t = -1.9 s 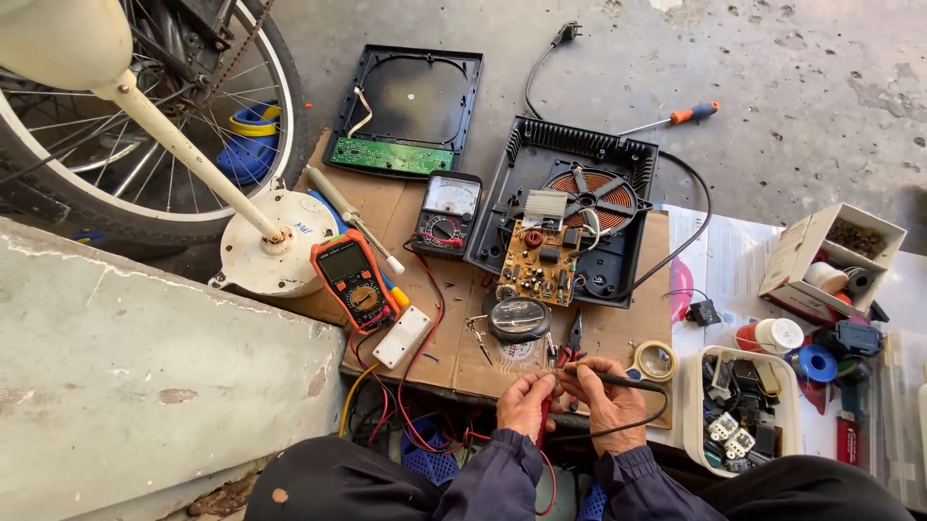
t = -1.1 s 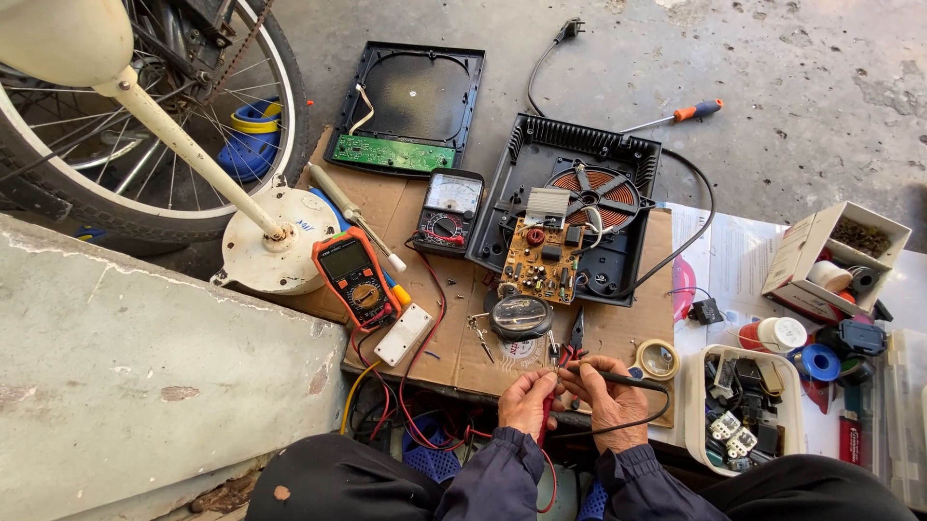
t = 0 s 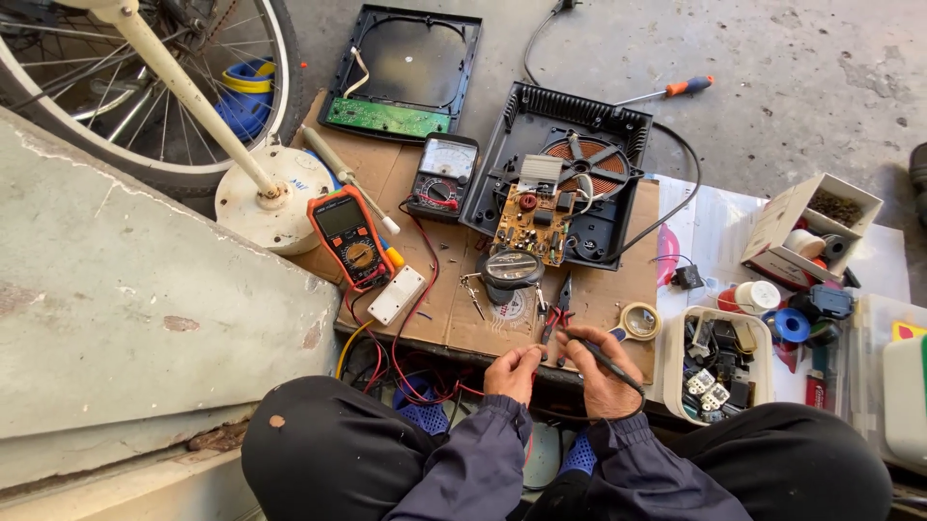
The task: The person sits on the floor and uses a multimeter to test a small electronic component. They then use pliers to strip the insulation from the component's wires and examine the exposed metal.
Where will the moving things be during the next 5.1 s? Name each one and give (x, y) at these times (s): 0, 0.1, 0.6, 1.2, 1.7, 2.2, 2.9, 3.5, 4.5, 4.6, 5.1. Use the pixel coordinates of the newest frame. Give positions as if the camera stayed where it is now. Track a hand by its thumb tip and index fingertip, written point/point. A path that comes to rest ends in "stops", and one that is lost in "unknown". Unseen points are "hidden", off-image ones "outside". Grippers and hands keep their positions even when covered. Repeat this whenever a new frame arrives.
black multimeter probe: (603, 359) (595, 371) (566, 378) (593, 368) (539, 387) (498, 360) (522, 354) (464, 349) (481, 343) (483, 341) (487, 338)
red multimeter probe: (534, 379) (533, 380) (535, 396) (538, 405) (527, 408) (518, 383) (568, 366) (597, 350) (610, 347) (612, 341) (605, 334)
left hand: (541, 348)/(539, 347) (544, 348)/(538, 345) (525, 346)/(526, 345) (523, 361)/(523, 358) (530, 363)/(530, 359) (492, 344)/(501, 350) (516, 354)/(513, 335) (502, 340)/(498, 331) (519, 327)/(520, 325) (521, 327)/(521, 323) (528, 325)/(525, 321)
right hand: (568, 340)/(572, 327) (555, 352)/(557, 337) (543, 374)/(542, 351) (573, 355)/(579, 336) (554, 382)/(543, 359) (522, 399)/(524, 378) (576, 363)/(583, 344) (577, 345)/(585, 339) (573, 328)/(580, 317) (569, 323)/(579, 312) (560, 319)/(569, 315)

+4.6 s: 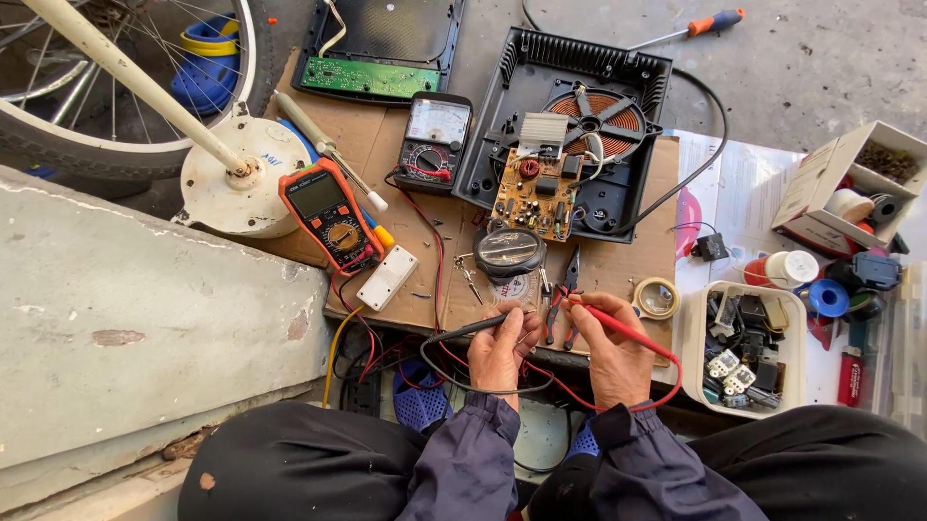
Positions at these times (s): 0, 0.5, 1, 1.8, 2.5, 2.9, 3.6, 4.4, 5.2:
right hand: (570, 307)/(582, 294) (561, 303)/(571, 297) (561, 304)/(571, 299) (560, 303)/(570, 298) (559, 303)/(568, 299) (563, 302)/(564, 299) (563, 303)/(563, 300) stops

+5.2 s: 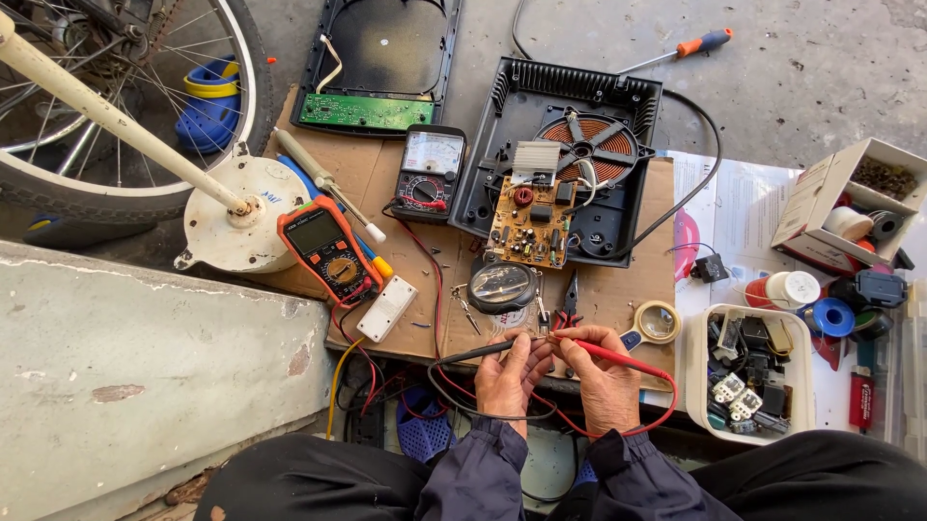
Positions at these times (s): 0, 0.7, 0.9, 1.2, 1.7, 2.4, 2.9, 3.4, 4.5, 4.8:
red multimeter probe: (613, 356) (607, 356) (608, 356) (610, 356) (609, 355) (607, 356) (606, 357) (603, 354) (601, 338) (600, 336)

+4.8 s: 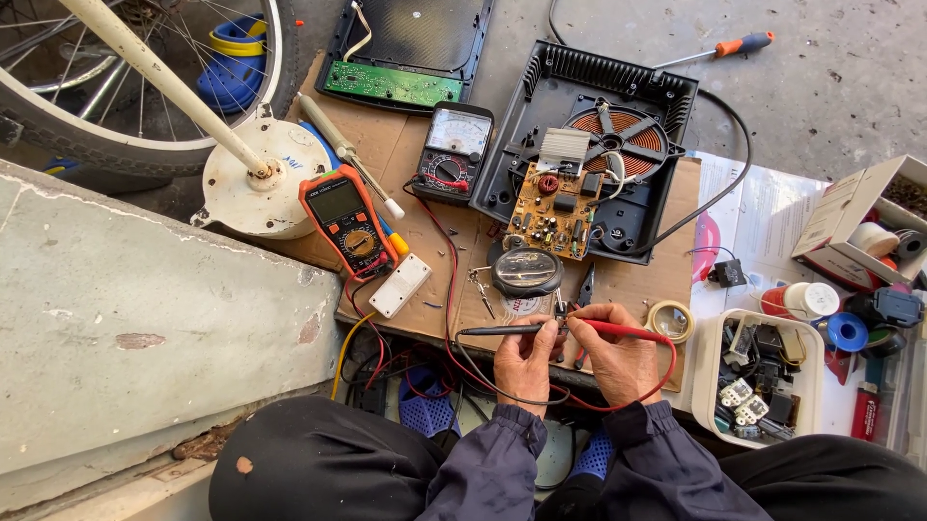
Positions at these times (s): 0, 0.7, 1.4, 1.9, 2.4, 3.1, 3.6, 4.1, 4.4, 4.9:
black multimeter probe: (507, 330) (510, 329) (511, 328) (511, 328) (512, 328) (511, 330) (512, 328) (546, 390) (567, 420) (535, 407)
red multimeter probe: (616, 329) (616, 327) (612, 327) (611, 328) (611, 328) (612, 328) (613, 328) (633, 382) (608, 410) (538, 408)
left hand: (556, 320)/(552, 318) (555, 321)/(551, 320) (552, 322)/(553, 322) (552, 322)/(552, 322) (552, 322)/(552, 321) (551, 323)/(552, 322) (552, 322)/(553, 322) (538, 389)/(563, 368) (536, 406)/(562, 380) (516, 362)/(539, 357)
right hand: (569, 321)/(577, 309) (570, 320)/(578, 307) (570, 319)/(571, 321) (569, 320)/(572, 321) (570, 319)/(571, 321) (570, 319)/(572, 321) (570, 319)/(573, 320) (598, 365)/(599, 347) (573, 401)/(567, 374) (533, 403)/(549, 394)

